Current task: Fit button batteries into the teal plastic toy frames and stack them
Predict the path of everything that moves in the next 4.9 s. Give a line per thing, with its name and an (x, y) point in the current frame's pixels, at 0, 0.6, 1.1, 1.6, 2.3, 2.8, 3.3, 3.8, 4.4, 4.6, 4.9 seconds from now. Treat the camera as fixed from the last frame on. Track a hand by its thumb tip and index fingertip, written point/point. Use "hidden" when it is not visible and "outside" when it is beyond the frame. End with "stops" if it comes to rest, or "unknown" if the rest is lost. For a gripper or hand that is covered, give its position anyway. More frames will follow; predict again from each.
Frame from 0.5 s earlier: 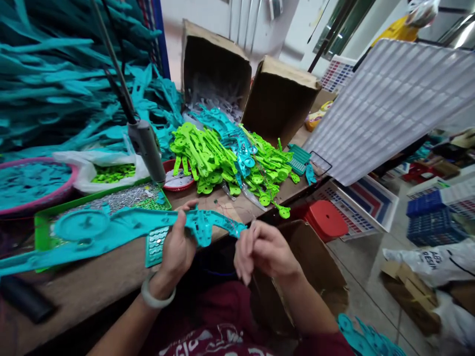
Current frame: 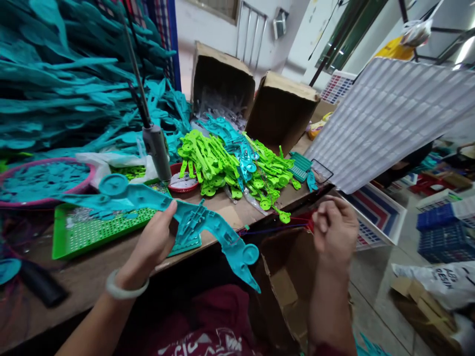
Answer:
teal plastic toy frame: (159, 208) (162, 199) (168, 222) (157, 229) (155, 230) (158, 228) (153, 219) (150, 215) (152, 213) (153, 213) (157, 215)
right hand: (316, 204)/(318, 202) (300, 203)/(301, 204) (197, 254)/(194, 259) (181, 260)/(171, 259) (182, 259)/(178, 260) (177, 257)/(173, 261) (172, 244)/(172, 239) (161, 233)/(165, 235) (166, 200)/(170, 207) (165, 202)/(168, 207) (178, 189)/(179, 194)

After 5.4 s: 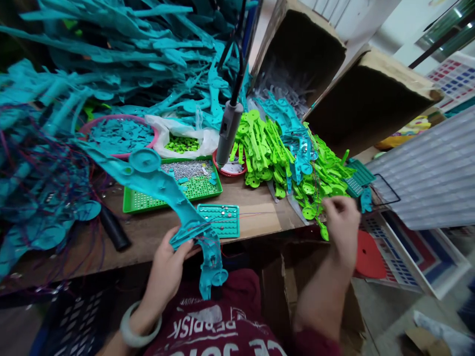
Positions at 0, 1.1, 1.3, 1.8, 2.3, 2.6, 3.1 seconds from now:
teal plastic toy frame: (186, 213) (147, 217) (165, 221) (166, 212) (169, 214) (158, 218) (162, 214)
silver button battery: hidden (229, 208) (228, 214) (215, 233) (194, 262) (191, 266) (192, 260)
left hand: (192, 235)/(187, 227) (197, 252)/(201, 258) (203, 258)/(202, 254) (203, 259)/(198, 246) (201, 262)/(198, 247) (198, 265)/(195, 249) (200, 259)/(200, 251)
right hand: (322, 201)/(324, 205) (230, 209)/(227, 210) (229, 215)/(228, 216) (207, 248)/(207, 248) (200, 265)/(194, 262) (207, 258)/(202, 249) (227, 227)/(224, 227)

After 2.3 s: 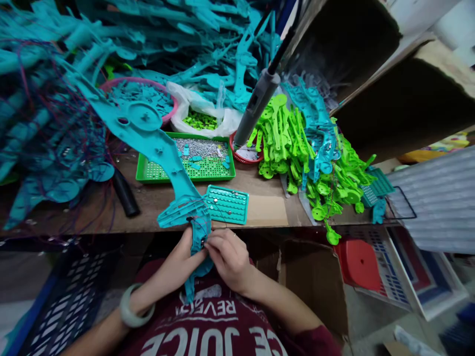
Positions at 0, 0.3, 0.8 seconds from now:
teal plastic toy frame: (183, 191) (172, 193) (176, 189)
right hand: (208, 246)/(203, 242) (216, 241)/(212, 231) (236, 214)/(233, 214)

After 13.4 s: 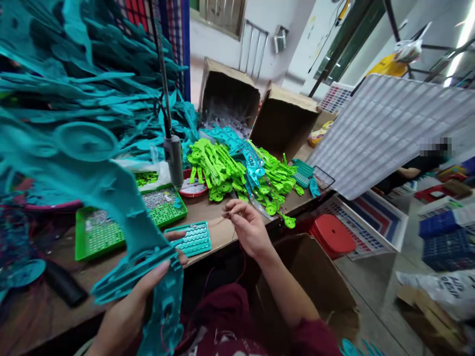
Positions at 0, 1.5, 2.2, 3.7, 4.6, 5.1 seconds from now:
teal plastic toy frame: hidden (188, 219) (185, 221) (167, 227) (177, 225) (182, 212)
right hand: (235, 213)/(237, 212) (204, 241)/(202, 247) (194, 248)/(191, 255) (186, 252)/(179, 256) (176, 247)/(176, 242) (191, 205)/(192, 208)

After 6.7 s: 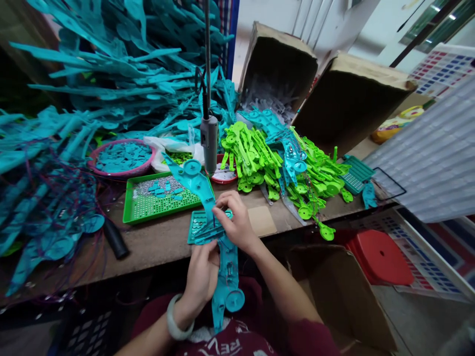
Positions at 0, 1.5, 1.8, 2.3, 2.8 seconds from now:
teal plastic toy frame: (212, 215) (148, 236) (148, 231) (161, 235) (183, 222)
left hand: (218, 237)/(217, 229) (183, 249)/(193, 247) (171, 250)/(169, 243) (192, 264)/(196, 252) (215, 248)/(222, 246)
right hand: (215, 207)/(217, 210) (249, 226)/(249, 230) (218, 212)/(218, 213) (218, 215)/(214, 216) (222, 215)/(220, 215)

